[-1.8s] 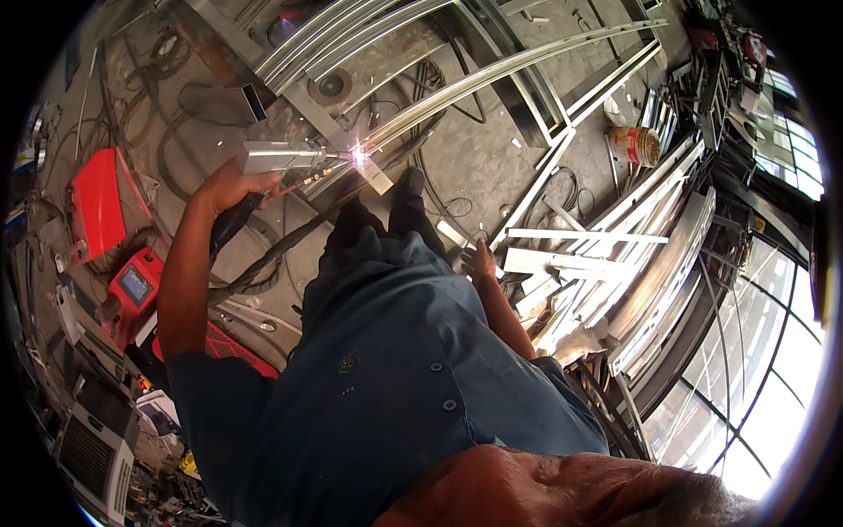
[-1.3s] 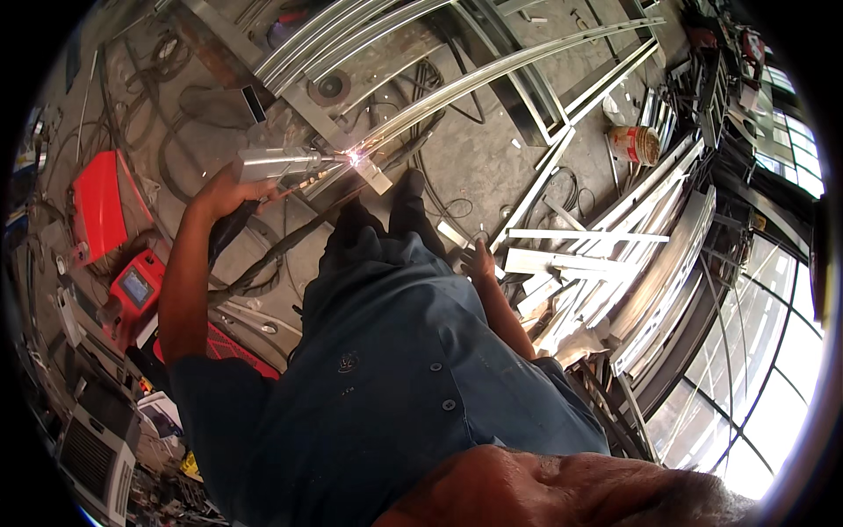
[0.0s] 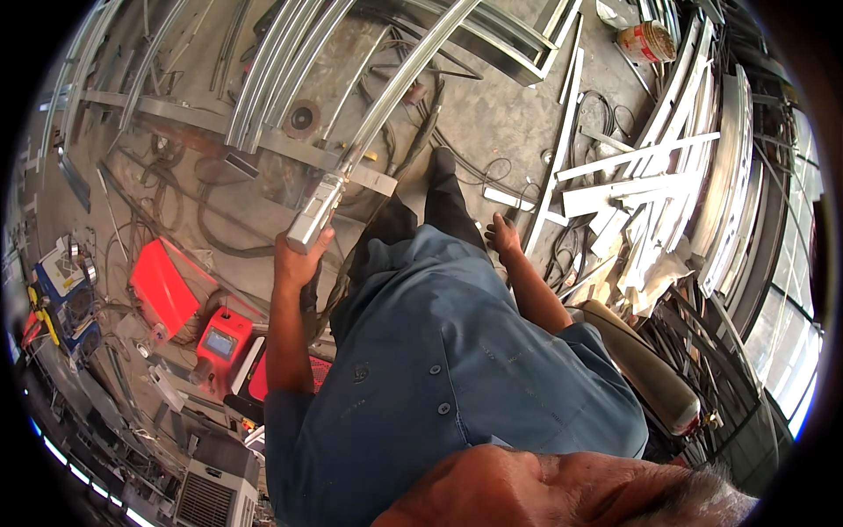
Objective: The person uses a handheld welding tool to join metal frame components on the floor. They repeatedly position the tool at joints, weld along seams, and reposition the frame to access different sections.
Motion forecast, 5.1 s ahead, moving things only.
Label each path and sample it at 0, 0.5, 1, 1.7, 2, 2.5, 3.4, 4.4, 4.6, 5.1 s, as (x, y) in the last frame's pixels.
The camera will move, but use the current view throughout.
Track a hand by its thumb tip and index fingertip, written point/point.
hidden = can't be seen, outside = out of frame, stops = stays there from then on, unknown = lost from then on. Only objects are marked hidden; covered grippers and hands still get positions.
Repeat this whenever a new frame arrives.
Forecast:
silver handheld welding gun with black hose: (315, 216) (337, 235) (408, 251) (484, 140) (577, 95) (652, 71) (579, 16) (452, 95) (431, 105) (406, 100)
left hand: (330, 231)/(325, 220) (356, 257)/(336, 224) (414, 274)/(388, 228) (494, 164)/(458, 113) (478, 94)/(458, 58) (392, 91)/(373, 60) (576, 54)/(545, 13) (439, 129)/(425, 65) (416, 133)/(405, 75) (399, 123)/(386, 71)
right hand: (495, 212)/(496, 216) (496, 209)/(496, 212) (500, 204)/(496, 208) (443, 243)/(418, 221) (527, 166)/(503, 143) (618, 104)/(588, 84) (535, 88)/(515, 67) (405, 203)/(388, 192) (382, 209)/(366, 196) (357, 199)/(341, 181)

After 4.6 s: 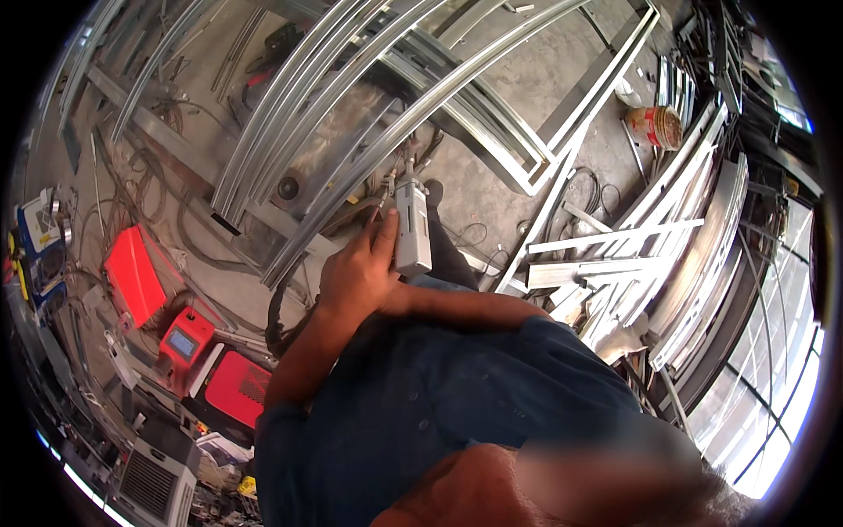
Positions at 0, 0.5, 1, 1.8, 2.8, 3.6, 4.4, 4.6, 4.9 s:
silver handheld welding gun with black hose: (411, 228) (388, 218) (386, 213) (382, 211) (381, 214) (377, 223) (387, 210) (387, 210) (384, 233)
left hand: (390, 264)/(390, 210) (376, 248)/(373, 195) (378, 244)/(368, 191) (375, 242)/(365, 189) (373, 248)/(360, 193) (365, 256)/(356, 198) (375, 244)/(367, 187) (375, 247)/(366, 189) (373, 267)/(368, 206)
right hand: (349, 311)/(337, 294) (328, 305)/(316, 279) (327, 303)/(315, 277) (324, 301)/(313, 271) (322, 302)/(312, 283) (320, 314)/(310, 293) (327, 302)/(315, 274) (328, 302)/(316, 277) (329, 322)/(316, 308)

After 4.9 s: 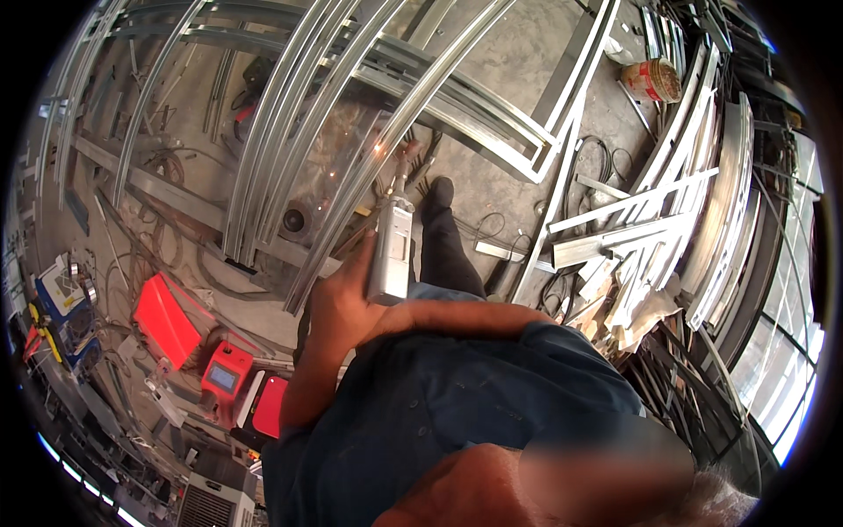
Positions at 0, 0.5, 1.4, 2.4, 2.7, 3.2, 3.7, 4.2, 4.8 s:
silver handheld welding gun with black hose: (393, 252) (304, 177) (305, 158) (305, 160) (304, 163) (304, 170) (306, 182) (314, 188) (307, 249)
left hand: (386, 290)/(369, 231) (306, 193)/(314, 180) (306, 172)/(316, 167) (307, 174)/(314, 171) (306, 176)/(313, 177) (304, 186)/(310, 180) (306, 197)/(309, 196) (316, 213)/(306, 204) (325, 283)/(312, 246)
right hand: (356, 346)/(341, 333) (271, 283)/(274, 282) (258, 252)/(265, 254) (257, 254)/(262, 259) (256, 257)/(261, 261) (255, 262)/(260, 264) (260, 277)/(264, 272) (264, 281)/(264, 274) (313, 370)/(298, 357)

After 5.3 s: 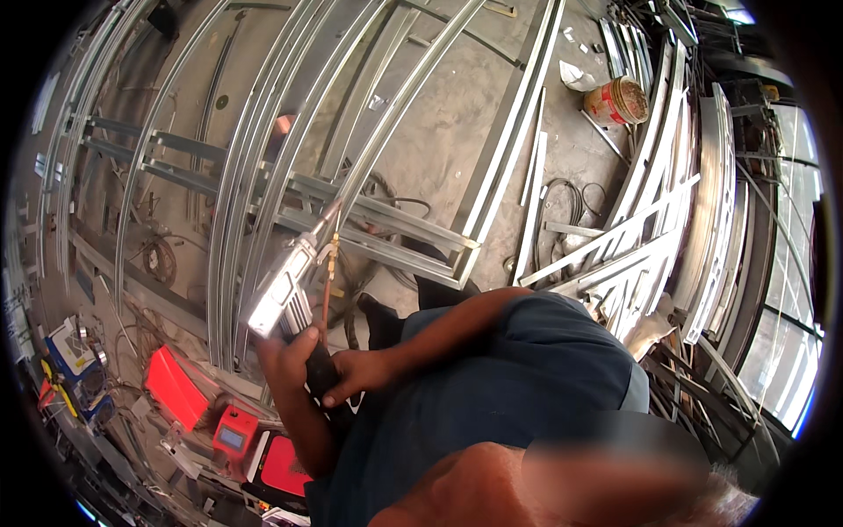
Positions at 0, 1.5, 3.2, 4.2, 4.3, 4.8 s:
silver handheld welding gun with black hose: (283, 290) (416, 5) (417, 10) stops
left hand: (309, 333)/(296, 295) (414, 25)/(417, 30) stops
right hand: (327, 407)/(321, 402) (517, 89)/(549, 97) unknown

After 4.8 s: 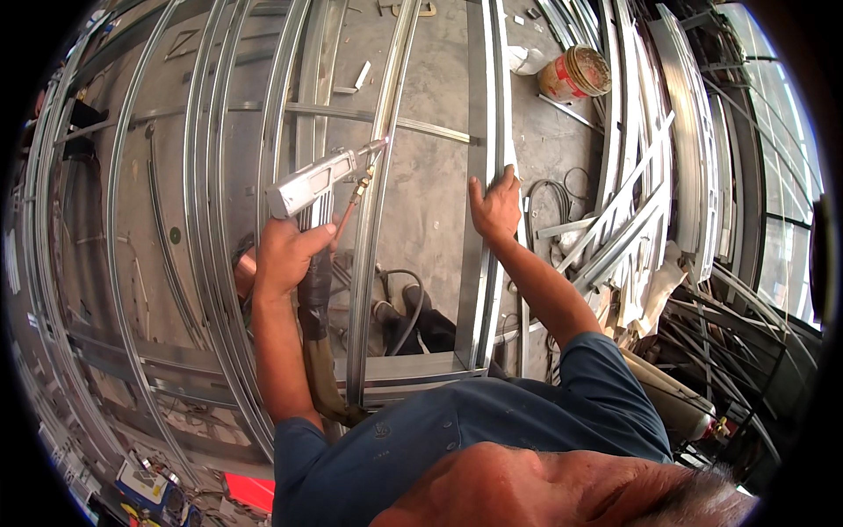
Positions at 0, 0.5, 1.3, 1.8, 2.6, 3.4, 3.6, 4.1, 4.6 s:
silver handheld welding gun with black hose: (312, 184) (311, 187) (401, 224) (416, 217) (419, 215) (419, 219) (419, 220) (421, 225) (420, 228)
left hand: (329, 228)/(328, 204) (328, 233)/(325, 200) (404, 269)/(376, 213) (421, 260)/(389, 208) (420, 259)/(389, 206) (423, 259)/(389, 208) (422, 261)/(389, 212) (422, 270)/(391, 215) (421, 274)/(392, 217)

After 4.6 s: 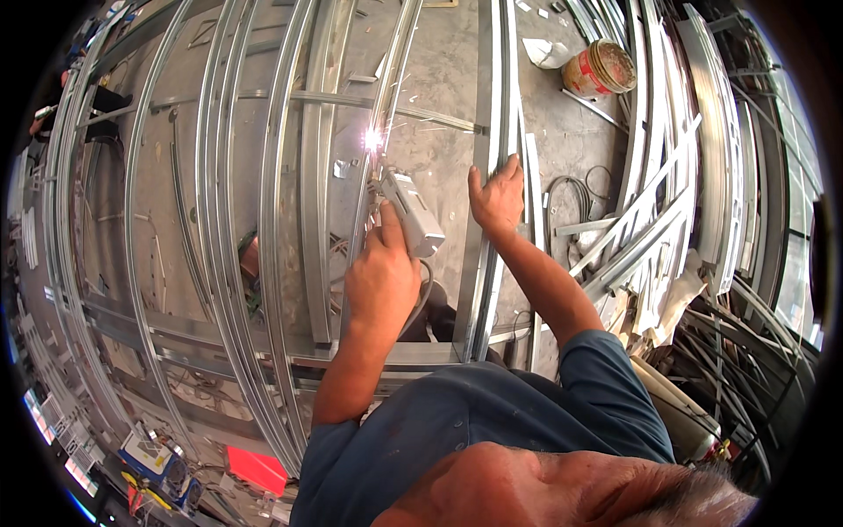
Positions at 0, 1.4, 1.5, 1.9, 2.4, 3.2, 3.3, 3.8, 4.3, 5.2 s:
silver handheld welding gun with black hose: (411, 213) (457, 420) (496, 414) (612, 276) (573, 52) outside outside outside stops
left hand: (410, 259)/(382, 201) (485, 430)/(454, 421) (523, 423)/(501, 415) (632, 317)/(635, 288) (618, 102)/(591, 79) outside outside outside stops
right hand: (474, 171)/(518, 156) (473, 172)/(512, 151) (476, 217)/(503, 185) (577, 371)/(555, 359) (584, 190)/(546, 175) outside outside outside outside outside

